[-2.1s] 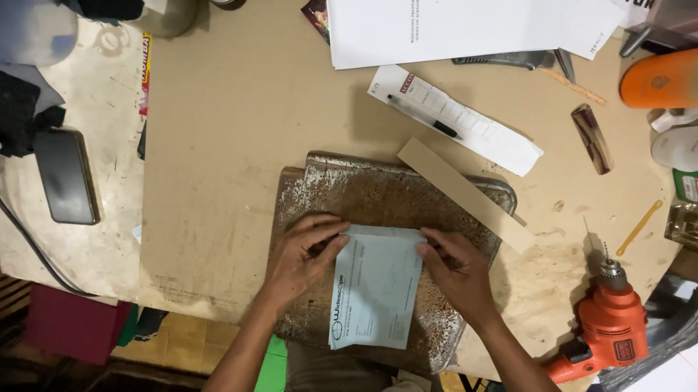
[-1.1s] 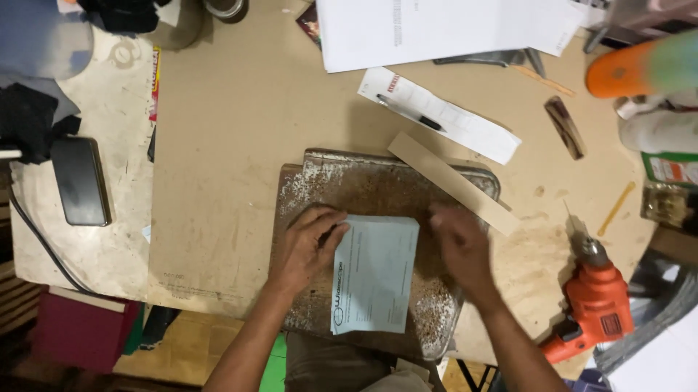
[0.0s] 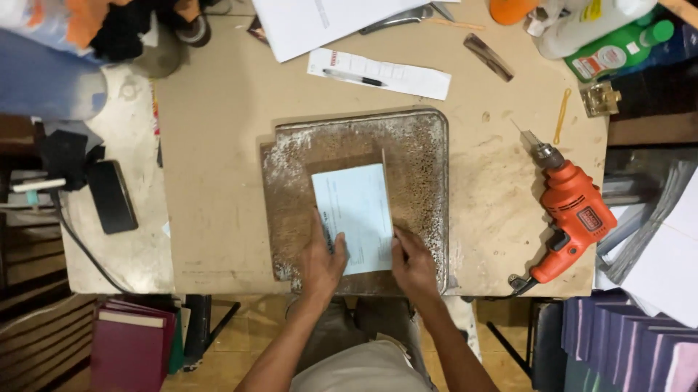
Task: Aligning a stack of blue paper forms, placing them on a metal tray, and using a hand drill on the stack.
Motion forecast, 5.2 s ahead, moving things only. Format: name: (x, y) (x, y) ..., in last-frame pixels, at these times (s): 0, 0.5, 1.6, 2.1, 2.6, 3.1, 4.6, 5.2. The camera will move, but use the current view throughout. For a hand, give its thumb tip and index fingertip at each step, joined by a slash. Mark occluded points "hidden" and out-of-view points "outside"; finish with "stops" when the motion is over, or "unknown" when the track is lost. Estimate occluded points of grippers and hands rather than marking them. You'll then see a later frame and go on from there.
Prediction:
tan cardboard strip: (388, 205) (394, 204) (469, 173) stops
left hand: (339, 237)/(312, 212) (327, 238)/(302, 214) (354, 253)/(360, 218) (356, 250)/(358, 219) (356, 242)/(355, 221) (351, 245)/(349, 231) (387, 255)/(372, 209) (395, 270)/(376, 213)
right hand: (393, 241)/(390, 226) (395, 236)/(396, 226) (392, 217)/(395, 207) (379, 170)/(382, 155) (361, 208)/(361, 189) (357, 212)/(355, 200) (565, 245)/(581, 253) (584, 235)/(566, 223)

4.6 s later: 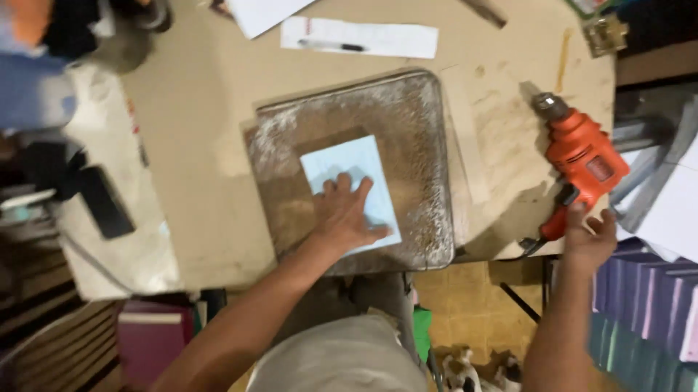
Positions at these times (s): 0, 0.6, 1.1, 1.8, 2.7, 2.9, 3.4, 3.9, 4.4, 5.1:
orange electric drill: (586, 156) (589, 153) (569, 277) (478, 317) (457, 308) (450, 305) (449, 301) (448, 297) (446, 292) (434, 289)
left hand: (387, 234)/(367, 187) (397, 248)/(372, 191) (396, 247)/(370, 191) (396, 239)/(375, 185) stops
right hand: (575, 201)/(593, 208) (595, 189)/(575, 178) (557, 326)/(564, 308) (484, 375)/(507, 336) (455, 365)/(491, 304) (450, 361)/(483, 301) (447, 357)/(481, 299) (447, 351)/(479, 298) (449, 345)/(472, 288) (449, 344)/(459, 281)

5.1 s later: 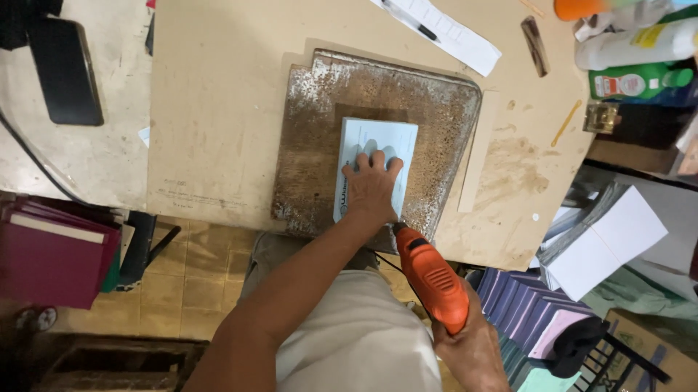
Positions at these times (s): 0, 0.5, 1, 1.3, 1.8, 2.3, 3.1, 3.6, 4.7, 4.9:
orange electric drill: (431, 275) (433, 278) (452, 302) (441, 316) (418, 307) (418, 304) (416, 302) (413, 297) (401, 285) (400, 282)
left hand: (395, 219)/(393, 169) (395, 222)/(393, 172) (393, 221)/(393, 172) (372, 216)/(390, 169) (360, 207)/(392, 170) (354, 211)/(393, 172) (353, 212)/(393, 172) (353, 201)/(393, 172) stops
right hand: (440, 323)/(456, 275) (442, 329)/(456, 280) (448, 349)/(473, 309) (438, 364)/(467, 330) (415, 353)/(444, 312) (414, 354)/(445, 315) (413, 351)/(442, 312) (410, 343)/(439, 304) (401, 336)/(425, 288) (399, 331)/(423, 286)

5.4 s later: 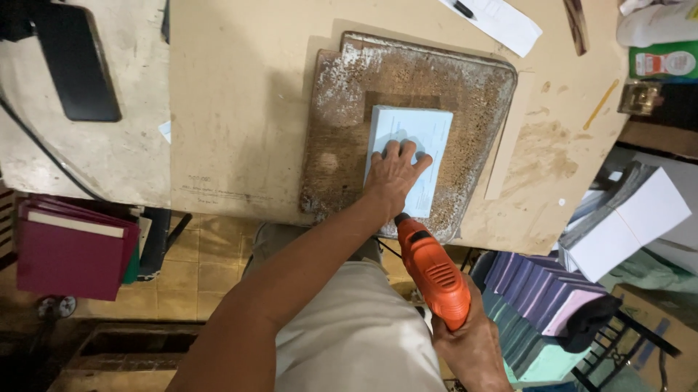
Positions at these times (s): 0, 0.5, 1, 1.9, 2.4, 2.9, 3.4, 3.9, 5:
orange electric drill: (433, 270) (450, 285) (475, 346) (439, 332) (442, 326) (430, 317) (422, 310) (419, 300) (399, 278)
left hand: (388, 197)/(423, 164) (387, 195)/(423, 163) (379, 188)/(410, 172) (384, 212)/(402, 171) (380, 182)/(398, 170) (379, 176)/(400, 165) (378, 179)/(400, 167) (372, 181)/(401, 167) (362, 187)/(403, 170)
right hand: (440, 318)/(460, 270) (449, 334)/(475, 289) (446, 376)/(474, 352) (422, 363)/(457, 332) (420, 360)/(452, 324) (414, 350)/(448, 319) (410, 344)/(445, 312) (409, 343)/(442, 301) (397, 332)/(428, 286)

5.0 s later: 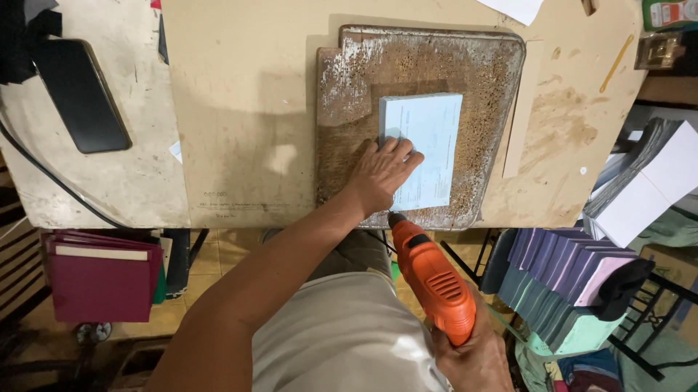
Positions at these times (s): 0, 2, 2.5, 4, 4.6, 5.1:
stack of blue paper forms: (420, 151) (422, 155) (419, 156) (445, 176) (460, 196) (491, 165)
orange electric drill: (434, 279) (536, 290) (580, 160) (577, 152) stops
left hand: (377, 185)/(416, 162) (385, 192)/(421, 160) (383, 210)/(415, 160) (458, 199)/(425, 171) (435, 196)/(441, 161) (469, 189)/(455, 144)
right hand: (433, 328)/(458, 278) (523, 333)/(549, 331) (589, 186)/(563, 183) (459, 191)/(458, 159) (470, 214)/(485, 162) (504, 169)/(504, 140)

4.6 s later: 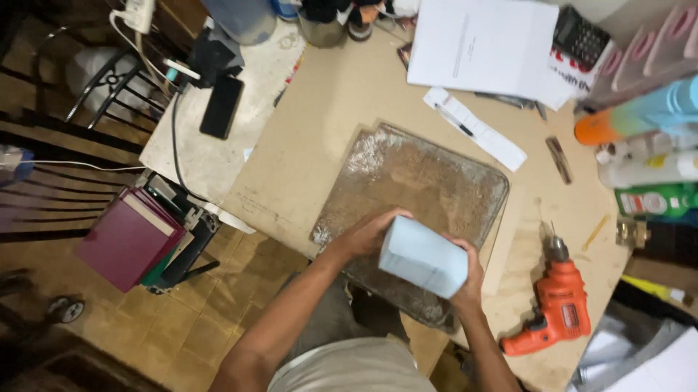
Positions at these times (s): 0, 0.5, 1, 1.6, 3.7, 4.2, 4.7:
stack of blue paper forms: (423, 257) (441, 242) (591, 328) outside outside outside outside
black cap: outside outside outside outside hidden hidden (548, 352)
left hand: (402, 247)/(413, 218) (424, 235)/(428, 210) (405, 279)/(407, 261) outside outside outside (495, 332)/(500, 335)
right hand: (427, 278)/(453, 242) (465, 250)/(473, 233) (464, 298)/(470, 288) outside unknown

